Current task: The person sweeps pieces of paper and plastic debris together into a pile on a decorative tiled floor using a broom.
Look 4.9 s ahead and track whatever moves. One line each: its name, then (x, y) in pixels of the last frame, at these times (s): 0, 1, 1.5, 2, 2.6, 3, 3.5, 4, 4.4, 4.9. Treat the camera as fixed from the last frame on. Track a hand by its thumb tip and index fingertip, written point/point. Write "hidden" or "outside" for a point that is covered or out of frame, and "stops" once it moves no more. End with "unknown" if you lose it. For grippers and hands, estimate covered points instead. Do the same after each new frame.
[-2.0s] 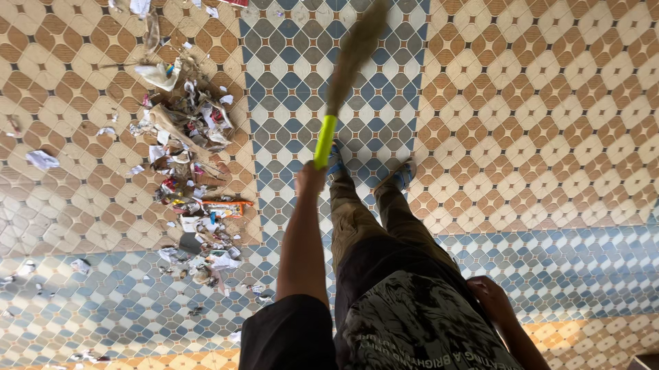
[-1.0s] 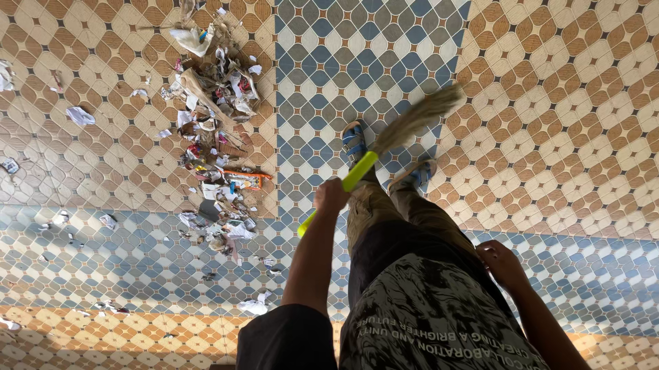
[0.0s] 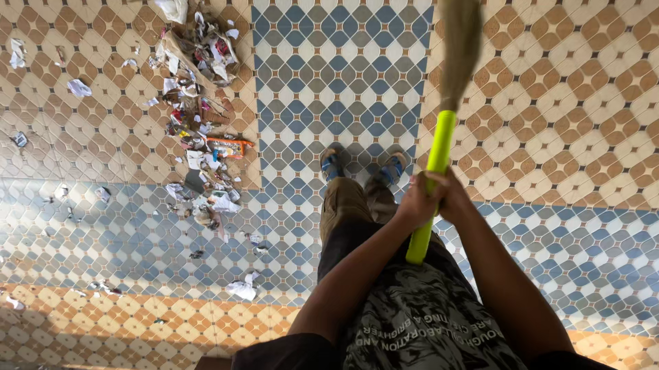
grass broom with neon green handle: (447, 115) (294, 128) (506, 43) outside outside outside outside outside outside outside
left hand: (443, 188)/(425, 177) (241, 278)/(244, 275) (267, 210)/(267, 207) (306, 203)/(302, 204) (307, 149)/(301, 150) (315, 134)/(310, 135) (328, 147)/(321, 150) (296, 78)/(294, 85) (270, 9)/(269, 13) (344, 19)/(339, 35)
right hand: (434, 174)/(435, 164) (325, 179)/(331, 167) (484, 115)/(493, 100) (448, 14)/(453, 0) outside outside outside outside outside outside

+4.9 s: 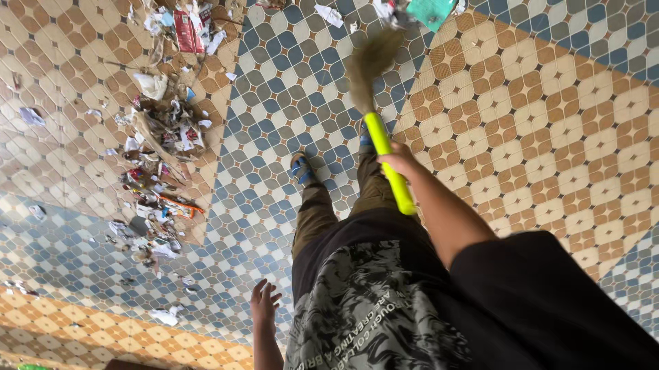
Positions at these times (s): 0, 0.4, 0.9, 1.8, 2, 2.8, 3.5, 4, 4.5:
grass broom with neon green handle: (372, 115) (352, 76) (535, 109) (350, 60) (385, 73) (474, 34) (434, 64) (438, 103) (338, 45)
left hand: (269, 284)/(267, 278) (291, 257)/(288, 251) (303, 231)/(298, 223) (304, 268)/(302, 261) (300, 258)/(301, 251) (314, 294)/(309, 287) (308, 249)/(303, 241) (317, 248)/(312, 240) (315, 270)/(310, 262)
right hand: (378, 159)/(379, 150) (382, 136)/(385, 115) (511, 169)/(518, 160) (384, 121)/(386, 109) (419, 145)/(421, 129) (461, 85)/(472, 74) (465, 149)/(474, 142) (453, 162)/(463, 157) (384, 126)/(389, 117)

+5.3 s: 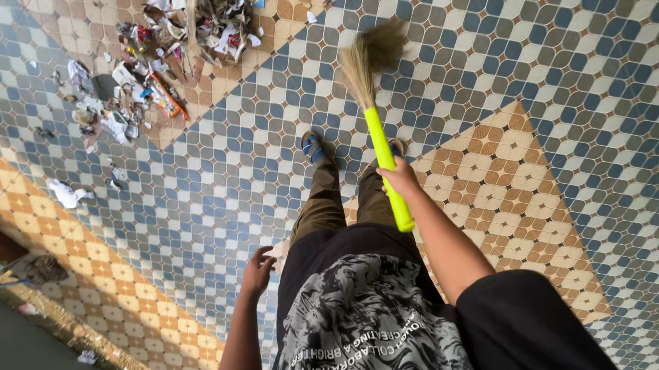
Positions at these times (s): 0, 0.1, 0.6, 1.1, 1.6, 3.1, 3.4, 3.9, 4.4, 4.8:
grass broom with neon green handle: (371, 110) (372, 95) (365, 137) (386, 63) outside outside outside outside outside outside
heap of paper and plastic scraps: (201, 31) (201, 31) (201, 31) (201, 31) (201, 31) (201, 31) (201, 31) (201, 31) (201, 31) outside
left hand: (272, 258)/(270, 246) (264, 255)/(265, 243) (244, 238)/(248, 226) (231, 214)/(235, 204) (301, 171)/(302, 159) outside outside outside outside outside
right hand: (379, 173)/(386, 165) (376, 168)/(384, 158) (381, 204)/(389, 204) (416, 168)/(423, 168) (613, 89)/(606, 99) outside outside outside outside outside

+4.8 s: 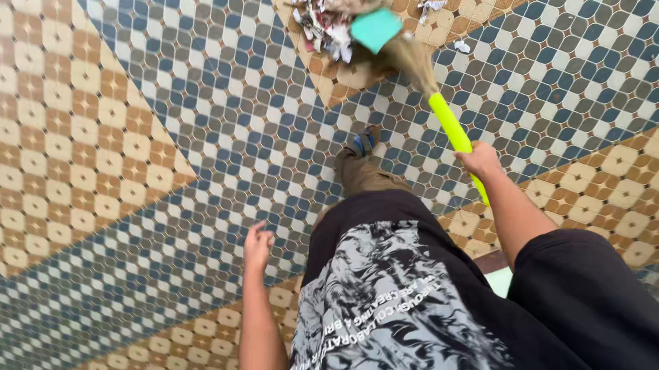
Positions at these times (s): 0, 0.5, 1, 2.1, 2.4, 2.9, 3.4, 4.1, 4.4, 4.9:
grass broom with neon green handle: (436, 98) (416, 158) (485, 100) (553, 70) (460, 135) (543, 52) (459, 88) (438, 17) (438, 46) (373, 40)
teal paper sheet: (376, 30) hidden hidden hidden hidden hidden hidden outside stops
heap of paper and plastic scraps: (332, 23) (350, 39) (350, 39) (350, 39) (350, 39) (350, 39) (409, 7) outside outside outside
left hand: (267, 234)/(265, 222) (351, 297)/(349, 291) (434, 301)/(429, 292) (479, 306)/(470, 292) (499, 315)/(490, 302) (492, 315)/(485, 304) (474, 287)/(475, 280) (373, 254)/(374, 246) (374, 233)/(376, 226) (386, 221)/(386, 213)
right hand: (455, 158)/(465, 159) (468, 208)/(473, 203) (520, 146)/(525, 146) (599, 141)/(600, 140) (519, 165)/(524, 156) (563, 103)/(564, 109) (516, 134)/(517, 136) (473, 76)/(476, 84) (510, 97)/(510, 101) (417, 68)/(427, 75)

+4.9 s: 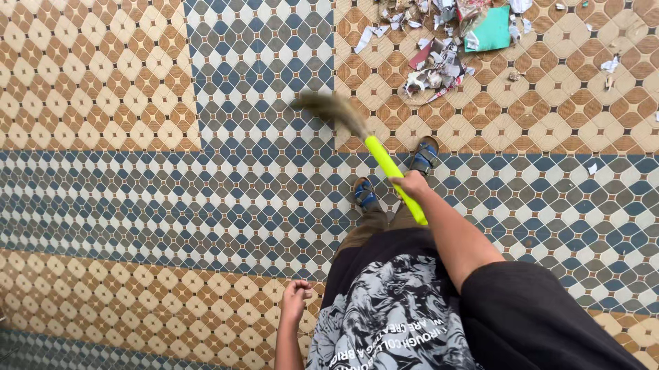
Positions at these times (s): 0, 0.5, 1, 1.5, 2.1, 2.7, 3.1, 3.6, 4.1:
grass broom with neon green handle: (371, 140) (449, 93) (492, 86) (541, 88) (517, 54) outside outside outside outside
heap of paper and plastic scraps: (438, 36) (473, 1) outside outside outside outside outside outside outside
left hand: (304, 287)/(308, 281) (331, 270)/(336, 264) (343, 253)/(347, 247) (352, 226)/(358, 221) (399, 162)/(401, 157) (381, 18)/(377, 28) outside outside outside
right hand: (392, 179)/(400, 187) (469, 164)/(472, 170) (504, 139)/(507, 150) (540, 169)/(541, 175) (530, 125)/(525, 137) (393, 51)/(400, 30) outside outside outside

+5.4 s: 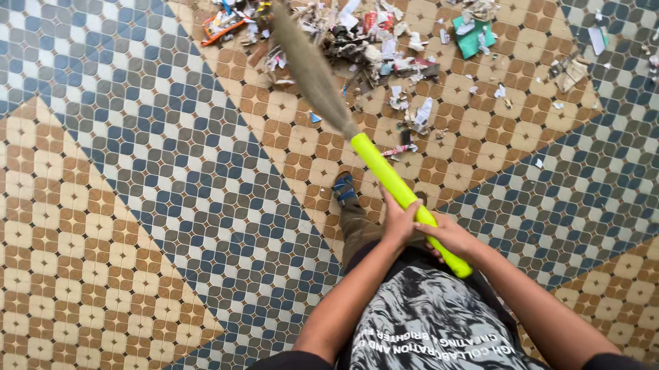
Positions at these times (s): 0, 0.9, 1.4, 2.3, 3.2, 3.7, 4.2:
grass broom with neon green handle: (357, 139) (426, 188) (424, 270) (455, 301) (542, 263) (605, 218) (603, 278)
heap of paper and plastic scraps: (355, 43) (451, 92) (412, 93) (412, 93) hidden hidden hidden
left hand: (417, 204)/(384, 184) (422, 340)/(417, 331) (445, 364)/(432, 352) outside outside outside outside
right hand: (418, 227)/(419, 228) (476, 237)/(476, 235) (475, 290)/(474, 286) (490, 324)/(492, 321) (609, 295)/(596, 274) (646, 272)/(638, 261) outside

